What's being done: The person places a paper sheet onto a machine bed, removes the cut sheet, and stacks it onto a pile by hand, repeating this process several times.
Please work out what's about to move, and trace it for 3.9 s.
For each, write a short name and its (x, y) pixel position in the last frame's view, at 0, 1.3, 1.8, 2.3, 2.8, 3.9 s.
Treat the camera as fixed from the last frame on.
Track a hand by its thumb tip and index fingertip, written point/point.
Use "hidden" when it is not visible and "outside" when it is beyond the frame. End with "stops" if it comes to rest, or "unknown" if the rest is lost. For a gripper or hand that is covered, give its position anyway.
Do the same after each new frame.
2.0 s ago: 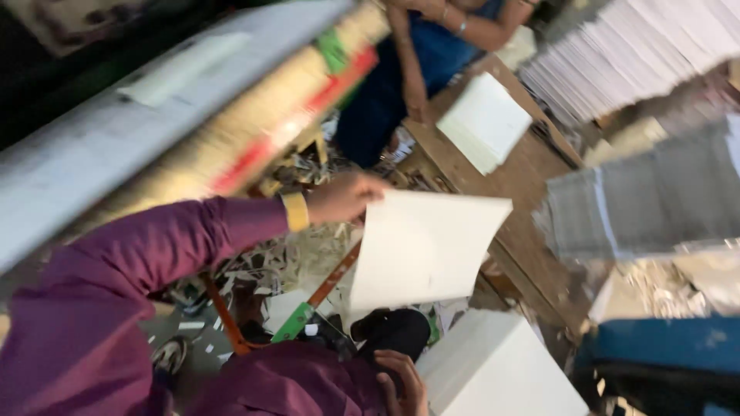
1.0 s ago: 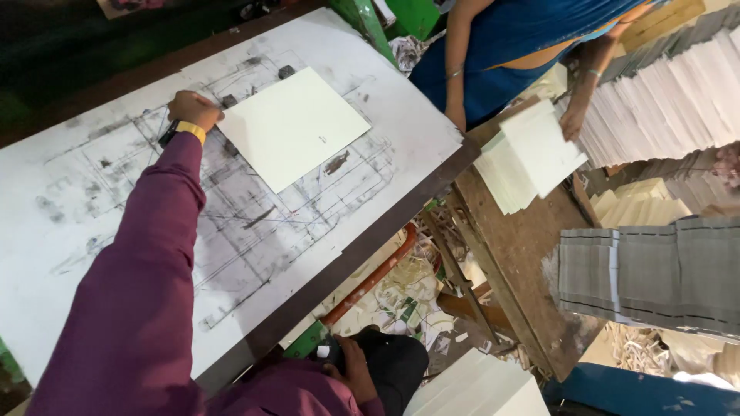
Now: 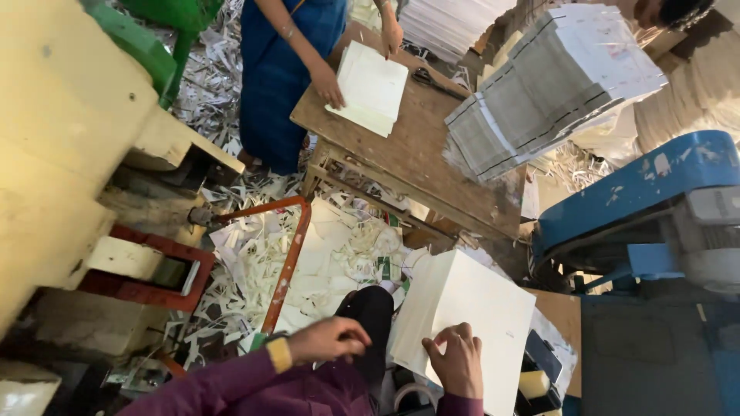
cream paper sheet: (480, 329) (164, 133) (138, 176) (364, 84) stops
cream paper sheet: hidden hidden hidden (453, 292) (487, 327) (408, 280)
left hand: (358, 345)/(364, 341) (95, 156)/(105, 144) (76, 209)/(63, 206) (9, 200)/outside (284, 323)/(292, 312) (356, 244)/(363, 246)
right hand: (428, 340)/(440, 343) (298, 335)/(295, 323) (307, 342)/(297, 313) (337, 333)/(334, 312) (437, 347)/(451, 344) (404, 363)/(402, 344)

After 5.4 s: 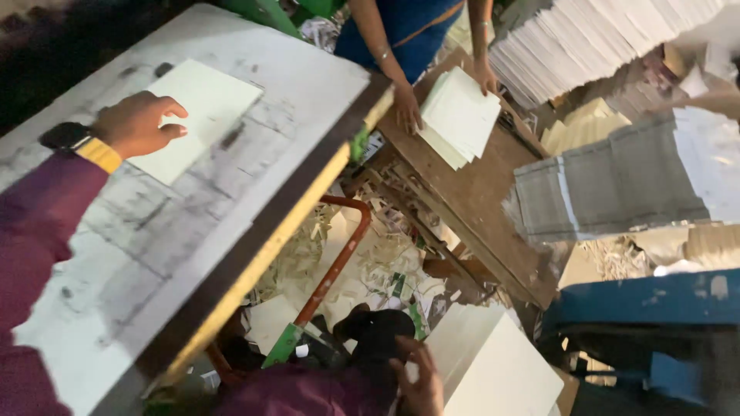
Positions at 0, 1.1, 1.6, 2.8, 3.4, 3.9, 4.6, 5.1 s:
cream paper sheet: (506, 376) (502, 401) (379, 266) (468, 109) stops
cream paper sheet: hidden hidden outside outside outside (517, 413) (455, 350) (265, 130)
left hand: (180, 128)/(177, 111) outside (346, 240)/(362, 230) (124, 123)/(110, 117) (330, 300)/(332, 292) (413, 407)/(415, 406) (420, 291)/(424, 292) (179, 126)/(184, 119)
right hand: (390, 360)/(399, 339) outside (362, 394)/(366, 379) (321, 362)/(327, 332) (416, 385)/(426, 373) (451, 413)/outside outside/(409, 408) (307, 354)/(311, 322)

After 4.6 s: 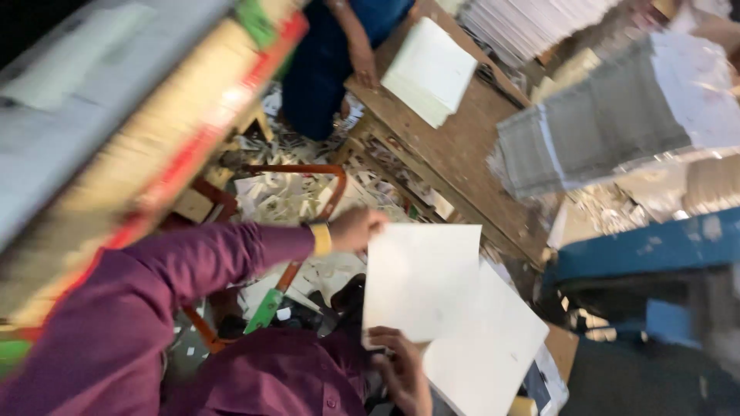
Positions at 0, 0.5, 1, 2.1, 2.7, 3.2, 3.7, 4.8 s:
cream paper sheet: (421, 281) (216, 100) (177, 109) hidden hidden (427, 64) stops
cream paper sheet: (491, 347) (491, 347) (491, 347) (476, 315) (482, 311) (356, 205) (150, 106) hidden
left hand: (382, 232)/(387, 234) (119, 104)/(125, 98) (88, 116)/(84, 114) (362, 334)/(368, 334) (441, 362)/(427, 364) (316, 165)/(330, 165) (97, 123)/(89, 122) (281, 274)/(283, 270)
right hand: (381, 351)/(380, 338) (287, 313)/(288, 283) (292, 313)/(292, 283) (419, 337)/(436, 341) (436, 334)/(443, 330) (356, 317)/(357, 306) (293, 308)/(292, 279) (439, 334)/(451, 337)

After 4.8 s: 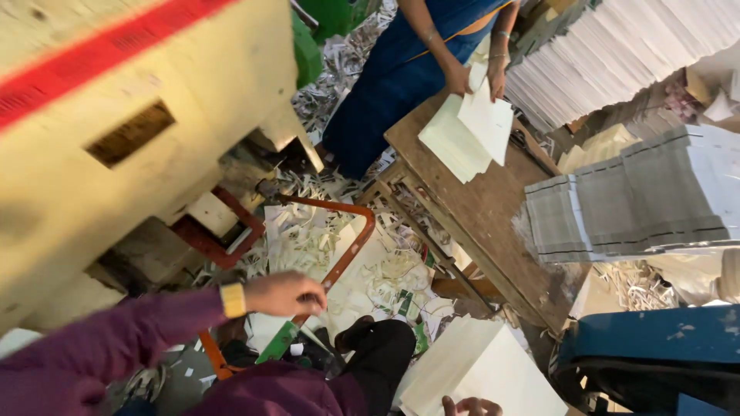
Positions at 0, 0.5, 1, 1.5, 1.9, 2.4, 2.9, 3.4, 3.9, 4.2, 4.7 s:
cream paper sheet: (509, 376) (511, 385) (521, 399) (494, 398) (348, 195) (229, 127) (476, 119) stops
cream paper sheet: hidden hidden hidden hidden (501, 373) (501, 373) (501, 373) (513, 394) (516, 401) (519, 403) (467, 353)
left hand: (319, 314)/(320, 309) (400, 395)/(399, 395) (426, 406)/(426, 408) (434, 383)/(432, 385) (292, 166)/(301, 163) (172, 129)/(163, 129) (210, 105)/(206, 94) (342, 319)/(346, 313) (417, 389)/(419, 388) outside/(456, 414) (427, 298)/(433, 304)
right hand: (461, 400)/(474, 405) (443, 399)/(453, 405) (449, 397)/(459, 404) outside/(468, 412) (364, 350)/(363, 341) (313, 338)/(316, 308) (374, 350)/(381, 326) (448, 392)/(463, 399) (455, 393)/(467, 399) (465, 397)/(473, 401) (429, 408)/(435, 392)

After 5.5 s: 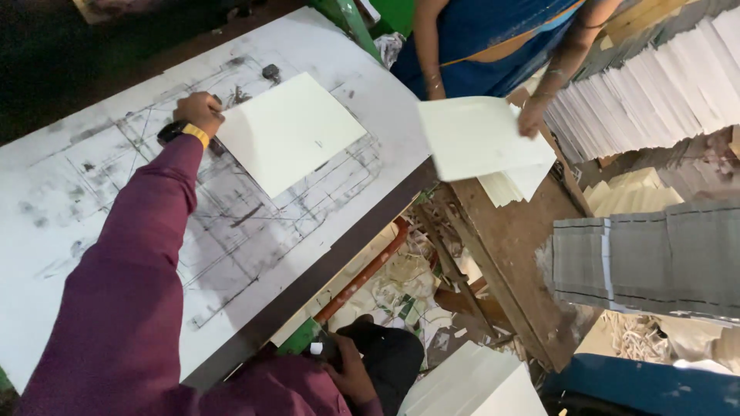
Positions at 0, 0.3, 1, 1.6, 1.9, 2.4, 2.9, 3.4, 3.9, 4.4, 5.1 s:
cream paper sheet: (289, 132) (281, 123) hidden hidden hidden (520, 154) stops
cream paper sheet: (509, 396) (509, 396) (509, 396) outside outside (479, 369) (337, 122) (282, 123) (514, 158) stops
cream paper sheet: hidden hidden hidden hidden hidden (505, 398) (505, 398) (505, 398) (505, 398) outside outside
left hand: (226, 118)/(221, 110) (209, 106)/(198, 99) (357, 356)/(366, 350) outside outside (456, 304)/(459, 309) (258, 102)/(266, 97) (213, 107)/(207, 103) (322, 198)/(327, 190) (383, 370)/(386, 373) outside
right hand: (321, 365)/(330, 335) (320, 363)/(331, 332) outside outside outside outside (319, 354)/(329, 321) (320, 352)/(329, 322) (405, 398)/(415, 378) outside outside

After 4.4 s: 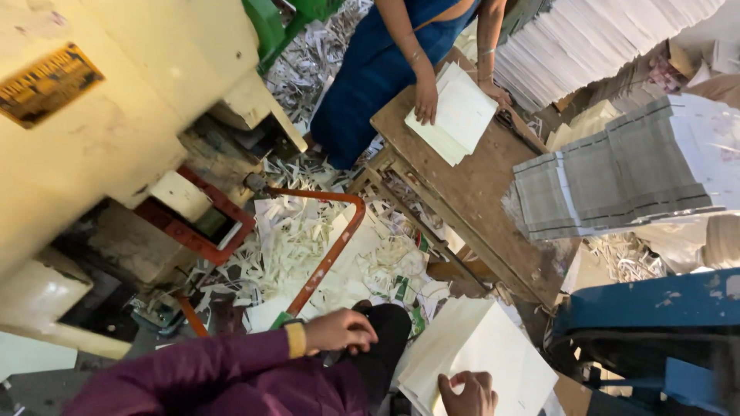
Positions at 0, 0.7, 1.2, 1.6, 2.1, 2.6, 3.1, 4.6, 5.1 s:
cream paper sheet: (499, 361) (513, 378) (447, 305) (277, 135) (230, 138) (466, 106) stops
cream paper sheet: hidden hidden (502, 352) (502, 352) (502, 352) (502, 352) (501, 400) (248, 121) (223, 150)
left hand: (367, 339)/(372, 342) (448, 414)/(455, 406) (405, 252)/(411, 256) (200, 136)/(205, 130) (152, 140)/(147, 137) (212, 178)/(222, 155) (342, 354)/(350, 347) (168, 116)/(176, 104) (149, 156)/(144, 152)
right hand: (441, 381)/(455, 386) (466, 386)/(472, 390) (428, 378)/(430, 370) (342, 335)/(344, 323) (314, 342)/(319, 312) (436, 385)/(452, 373) (443, 398)/(455, 407) (315, 344)/(316, 335) (314, 361)/(322, 331)

